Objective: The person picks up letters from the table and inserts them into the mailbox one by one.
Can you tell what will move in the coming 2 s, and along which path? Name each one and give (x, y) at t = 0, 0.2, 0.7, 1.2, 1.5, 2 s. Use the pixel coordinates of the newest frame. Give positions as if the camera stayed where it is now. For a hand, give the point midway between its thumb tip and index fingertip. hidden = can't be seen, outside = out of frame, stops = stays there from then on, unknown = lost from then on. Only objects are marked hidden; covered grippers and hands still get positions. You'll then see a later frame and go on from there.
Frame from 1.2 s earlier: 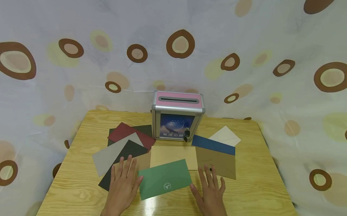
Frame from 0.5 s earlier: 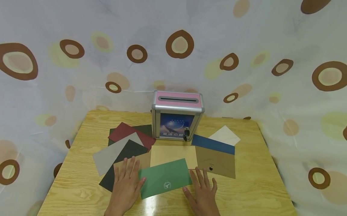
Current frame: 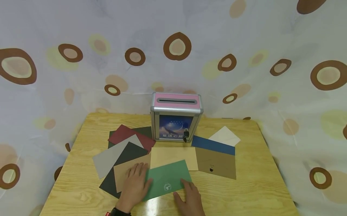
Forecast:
green envelope: (165, 179) (166, 179) (166, 182) (179, 176) (180, 139) hidden
left hand: (155, 169) (161, 172) (161, 174) (164, 170) (167, 145) unknown
right hand: (181, 183) (176, 192) (171, 193) (175, 183) (188, 146) unknown

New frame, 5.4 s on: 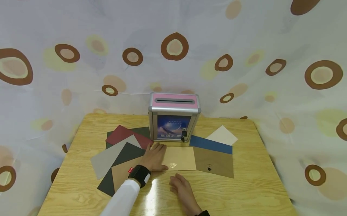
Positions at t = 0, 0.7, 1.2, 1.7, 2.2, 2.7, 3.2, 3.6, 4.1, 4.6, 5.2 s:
pale yellow envelope: (175, 158) (174, 163) (177, 149) (178, 92) (177, 77) (174, 99) hidden hidden hidden hidden hidden
brown envelope with line drawing: (129, 171) (129, 171) (129, 171) (129, 171) (129, 171) (129, 171) (129, 171) (129, 171) (129, 171) (129, 171) (138, 173)
left hand: (171, 154) (171, 151) (167, 151) (167, 103) (167, 88) (169, 94) (165, 107) (149, 146) (145, 170) (146, 172) (138, 165)
right hand: (179, 172) (180, 173) (184, 161) (191, 109) (189, 93) (186, 96) (190, 106) (194, 145) (192, 170) (188, 175) (157, 180)

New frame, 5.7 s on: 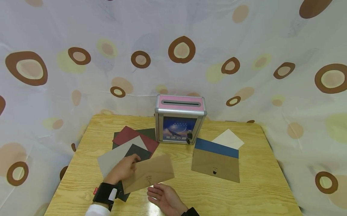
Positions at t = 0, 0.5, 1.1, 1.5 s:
brown envelope with line drawing: (147, 173) (166, 155) (179, 112) (185, 75)
left hand: (143, 163) (153, 157) (167, 123) (173, 89)
right hand: (159, 183) (167, 170) (189, 128) (195, 94)

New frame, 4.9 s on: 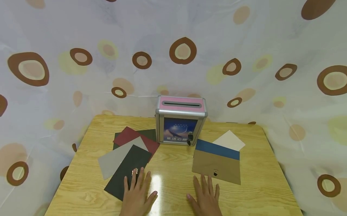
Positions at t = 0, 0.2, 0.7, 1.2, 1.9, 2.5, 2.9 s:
black envelope with gold emblem: (128, 171) (128, 171) (128, 172) (137, 179) (158, 148) (178, 75) hidden
left hand: (157, 178) (151, 175) (124, 177) (130, 184) (148, 161) (173, 97) unknown
right hand: (194, 181) (190, 180) (158, 183) (153, 188) (171, 164) (196, 97) unknown

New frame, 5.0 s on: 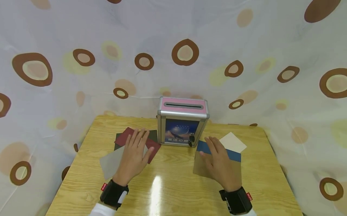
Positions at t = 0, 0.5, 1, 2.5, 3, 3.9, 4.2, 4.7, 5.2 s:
gray envelope: (114, 162) (114, 162) (114, 162) (132, 167) (152, 176) (177, 128) (184, 97) (189, 76) (189, 80)
left hand: (156, 138) (159, 173) (160, 178) (124, 162) (140, 177) (165, 138) (171, 114) (175, 95) (175, 97)
right hand: (206, 144) (195, 178) (193, 182) (162, 187) (153, 188) (188, 141) (195, 117) (198, 98) (198, 100)

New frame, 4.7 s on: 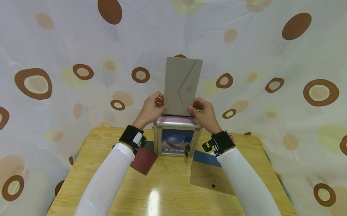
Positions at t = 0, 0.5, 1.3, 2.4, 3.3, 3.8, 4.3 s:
gray envelope: (182, 86) (181, 90) (180, 110) hidden hidden hidden hidden
brown envelope with black emblem: (210, 176) (210, 176) (210, 176) (210, 176) (210, 176) (211, 177) (201, 176)
blue envelope: (206, 159) (206, 159) (206, 159) (206, 159) (206, 159) (210, 160) (211, 166)
left hand: (171, 105) (171, 107) (172, 109) (153, 148) (155, 182) (168, 189) (182, 198)
right hand: (192, 107) (192, 109) (192, 111) (198, 154) (194, 184) (227, 170) (225, 183)

